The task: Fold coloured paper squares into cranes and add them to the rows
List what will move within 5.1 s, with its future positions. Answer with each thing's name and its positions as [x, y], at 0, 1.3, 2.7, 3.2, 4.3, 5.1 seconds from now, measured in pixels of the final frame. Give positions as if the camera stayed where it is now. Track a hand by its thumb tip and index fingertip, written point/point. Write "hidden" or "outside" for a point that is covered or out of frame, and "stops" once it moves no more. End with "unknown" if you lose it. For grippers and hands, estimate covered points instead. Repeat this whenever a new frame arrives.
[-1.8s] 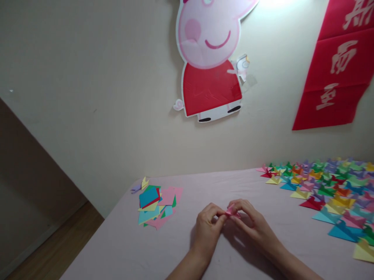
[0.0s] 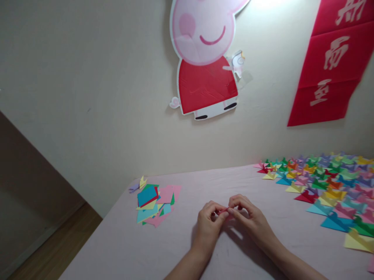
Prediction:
folded pink paper square: [224, 212] [225, 212] [229, 219] [227, 210] [226, 214] [226, 209]
left hand: [227, 210]/[228, 216] [229, 213]/[227, 222] [230, 217]/[235, 225] [227, 212]/[227, 222] [223, 206]/[225, 210] [225, 208]/[226, 216]

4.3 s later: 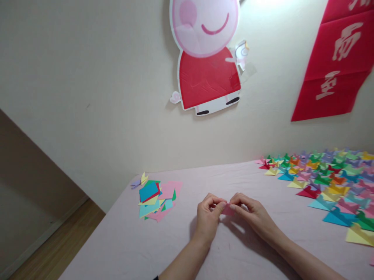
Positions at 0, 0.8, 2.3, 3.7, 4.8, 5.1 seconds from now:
folded pink paper square: [228, 209] [228, 205] [231, 220] stops
left hand: [225, 201]/[227, 206] [227, 203]/[228, 211] [226, 236]/[231, 224] [226, 231]/[229, 228] [228, 231]/[232, 225] [228, 230]/[233, 225]
right hand: [230, 204]/[231, 212] [230, 200]/[231, 207] [239, 221]/[237, 229] [234, 215]/[234, 222] stops

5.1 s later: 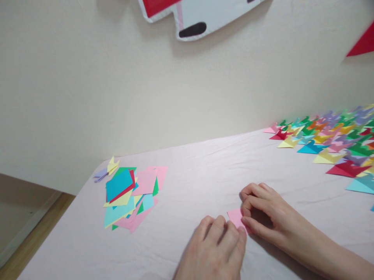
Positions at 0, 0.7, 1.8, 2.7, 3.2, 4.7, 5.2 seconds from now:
folded pink paper square: [237, 220] [240, 221] [247, 239] [248, 237] [245, 238] [243, 238] [246, 238]
left hand: [239, 245]/[243, 231] [238, 248]/[239, 236] [238, 258]/[248, 250] [241, 248]/[248, 251] [232, 237]/[239, 243] [233, 235]/[241, 235] [236, 236]/[241, 235]
right hand: [244, 213]/[249, 223] [254, 216]/[245, 211] [259, 236]/[253, 247] [256, 229]/[253, 243] [252, 234]/[258, 246] [248, 230]/[249, 238] [262, 230]/[255, 240]

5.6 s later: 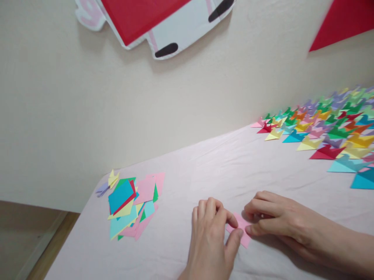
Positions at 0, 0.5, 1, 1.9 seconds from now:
left hand: [234, 230]/[236, 228] [235, 228]/[237, 228] [236, 253]/[236, 227] [226, 243]/[227, 227]
right hand: [258, 227]/[251, 242] [268, 231]/[251, 242] [262, 240]/[250, 239] [255, 243]/[251, 242]

